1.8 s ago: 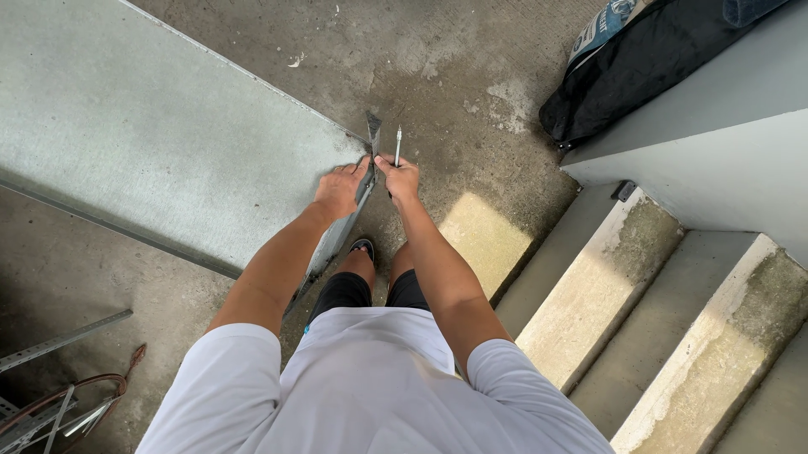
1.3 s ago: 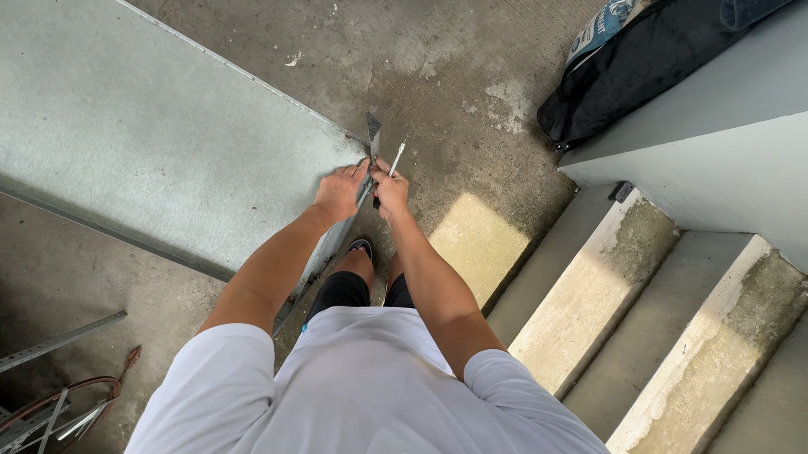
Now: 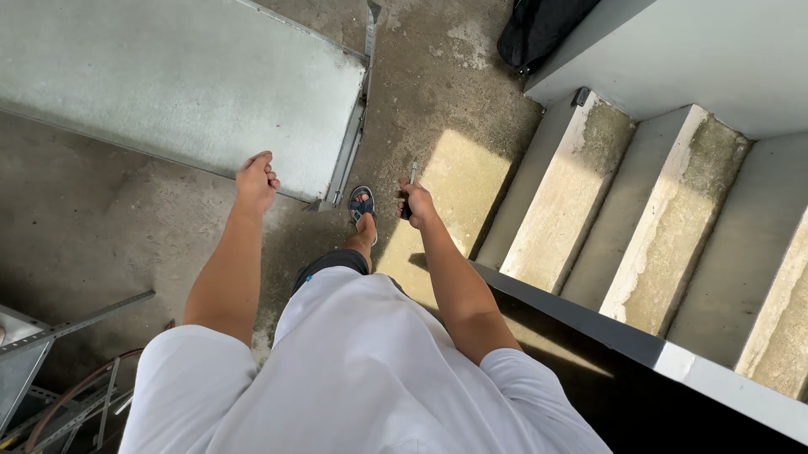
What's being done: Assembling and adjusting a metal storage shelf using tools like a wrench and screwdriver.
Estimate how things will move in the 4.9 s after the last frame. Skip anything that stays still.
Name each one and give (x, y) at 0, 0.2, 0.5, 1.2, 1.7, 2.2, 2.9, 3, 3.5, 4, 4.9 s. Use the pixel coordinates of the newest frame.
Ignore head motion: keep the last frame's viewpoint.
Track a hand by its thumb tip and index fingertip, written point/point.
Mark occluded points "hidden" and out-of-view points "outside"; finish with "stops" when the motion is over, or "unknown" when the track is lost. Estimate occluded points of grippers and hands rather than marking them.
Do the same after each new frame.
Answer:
black-handled screwdriver: (410, 190) (397, 236) (381, 270) (303, 256) (294, 255) (336, 273) (362, 280) (348, 282) (364, 273) (349, 290) (368, 283)
left hand: (272, 159)/(273, 156) (267, 221)/(269, 218) (287, 244)/(288, 243) (305, 238)/(316, 238) (299, 252)/(311, 247) (325, 263)/(338, 255) (341, 255)/(357, 247) (339, 254)/(354, 243) (336, 259)/(350, 248) (337, 280)/(347, 267) (341, 292)/(344, 283)
right hand: (403, 187)/(399, 181) (391, 223)/(387, 223) (375, 264)/(369, 264) (297, 256)/(303, 248) (285, 261)/(295, 253) (321, 280)/(326, 275) (345, 278)/(349, 269) (336, 287)/(343, 272) (341, 277)/(347, 269) (340, 295)/(346, 279) (345, 295)/(348, 288)

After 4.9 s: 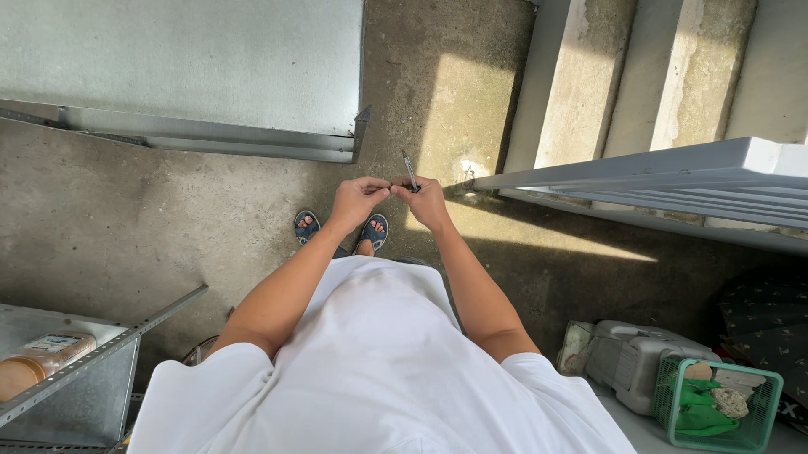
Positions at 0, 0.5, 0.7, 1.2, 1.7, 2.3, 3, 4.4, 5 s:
black-handled screwdriver: (410, 174) (417, 166) (406, 153) (392, 134) (392, 130) (398, 112) outside outside outside
left hand: (386, 192)/(386, 184) (346, 172)/(346, 169) (346, 137)/(345, 144) (353, 133)/(353, 142) (353, 133)/(354, 137) (360, 131)/(358, 144) (353, 128)/(344, 141) (342, 130)/(343, 133) (335, 134)/(341, 143)
right hand: (392, 190)/(392, 185) (395, 171)/(395, 169) (388, 152)/(389, 153) (374, 136)/(374, 135) (374, 130)/(374, 129) (385, 106)/(382, 104) outside outside outside

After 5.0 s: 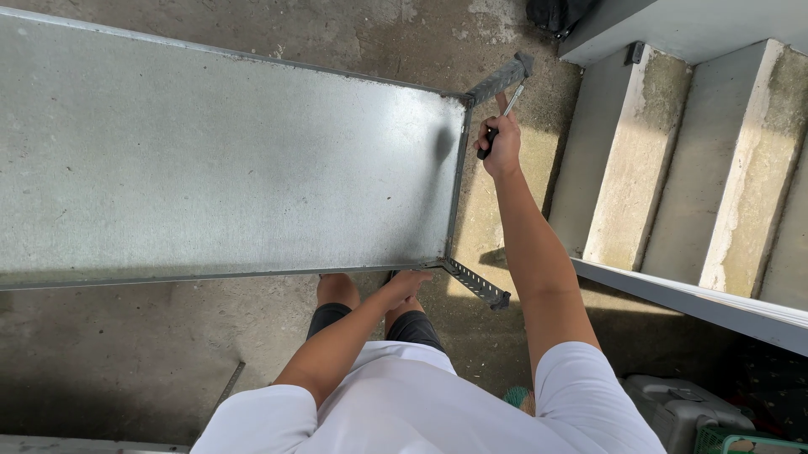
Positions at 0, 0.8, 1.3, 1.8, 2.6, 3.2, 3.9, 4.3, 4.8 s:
black-handled screwdriver: (500, 122) (499, 124) (490, 125) (485, 138) (510, 322) (525, 323) (520, 306) (514, 296) (506, 297)
left hand: (429, 276)/(432, 280) (382, 186)/(387, 146) (382, 189)/(386, 144) (416, 210)/(409, 181) (449, 266)/(447, 270) (451, 264)/(456, 258) (443, 258)/(448, 253) stops
right hand: (492, 121)/(496, 90) (494, 121)/(497, 96) (487, 119)/(489, 99) (485, 128)/(484, 106) (503, 336)/(507, 298) (519, 335)/(522, 298) (519, 321)/(512, 289) (512, 312)/(505, 281) (503, 307)/(493, 276)

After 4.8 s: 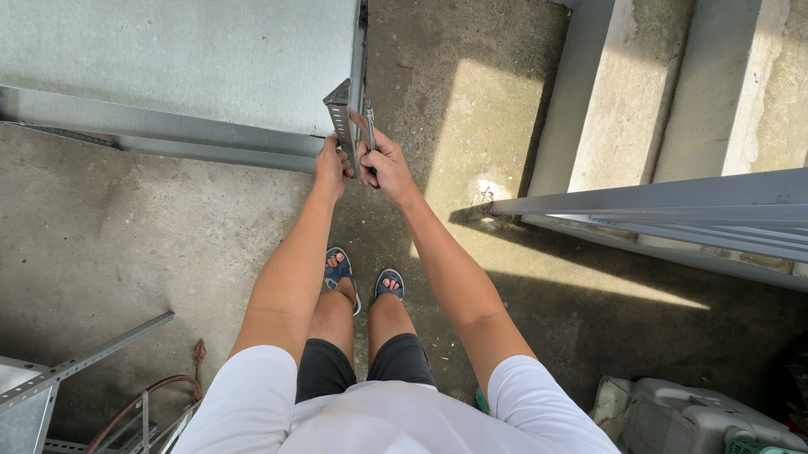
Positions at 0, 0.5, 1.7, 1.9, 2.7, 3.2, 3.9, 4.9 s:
black-handled screwdriver: (371, 145) (370, 146) (368, 157) (367, 158) (379, 133) (380, 132) (374, 139) (375, 151)
left hand: (332, 136)/(347, 136) (331, 134)/(345, 139) (330, 135)/(343, 135) (330, 134)/(343, 135) (334, 133)/(344, 135) (327, 134)/(336, 140) (323, 138)/(328, 150) (329, 137)/(333, 146)
right hand: (365, 158)/(351, 111) (365, 162)/(353, 116) (362, 166)/(352, 131) (361, 168)/(352, 131) (357, 136)/(358, 130) (355, 136)/(356, 132) (351, 138)/(350, 138) (351, 146)/(353, 149)

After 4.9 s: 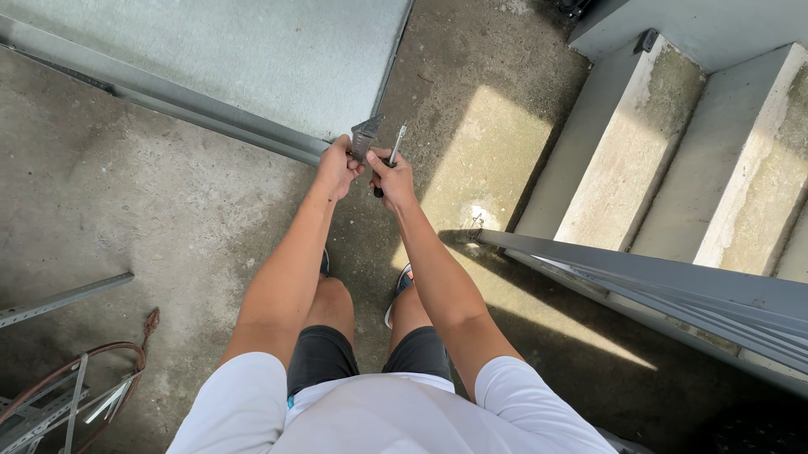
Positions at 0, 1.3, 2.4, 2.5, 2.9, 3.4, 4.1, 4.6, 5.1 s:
black-handled screwdriver: (391, 159) (377, 172) (379, 160) (379, 156) (377, 161) (374, 159) (375, 163) (371, 163) (367, 160)
left hand: (349, 135)/(352, 144) (348, 159)/(353, 164) (354, 150)/(354, 157) (353, 146)/(350, 152) (354, 149)/(347, 162) (354, 143)/(351, 156) (310, 156)/(311, 156) (331, 125)/(347, 122) (345, 135)/(346, 131)
right hand: (370, 149)/(370, 151) (360, 163)/(356, 162) (362, 156)/(360, 161) (363, 154)/(359, 156) (363, 172)/(355, 161) (364, 161)/(356, 154) (360, 164)/(357, 159) (358, 159)/(352, 155) (344, 153)/(353, 154)

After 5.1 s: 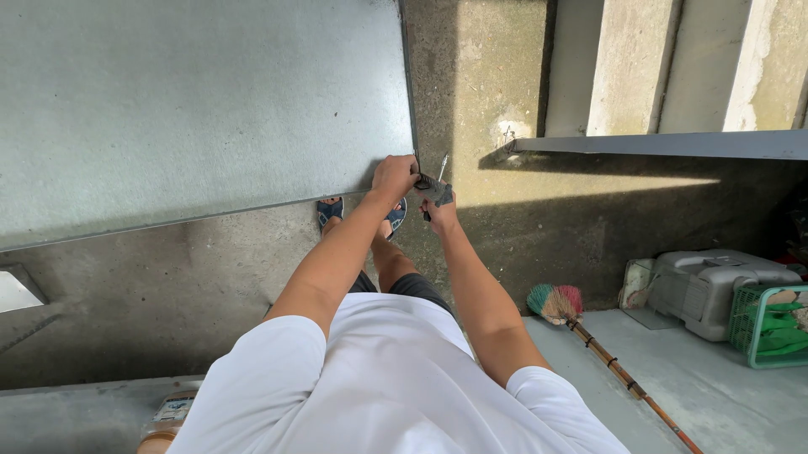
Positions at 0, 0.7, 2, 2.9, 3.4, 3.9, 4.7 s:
black-handled screwdriver: (437, 184) (438, 185) (439, 185) (440, 184) (438, 183) (445, 174) (457, 181)
right hand: (417, 188)/(423, 184) (428, 182)/(424, 176) (426, 183)/(422, 179) (428, 183)/(423, 180) (429, 194)/(426, 186) (437, 178)/(431, 175) (461, 186)/(458, 178)

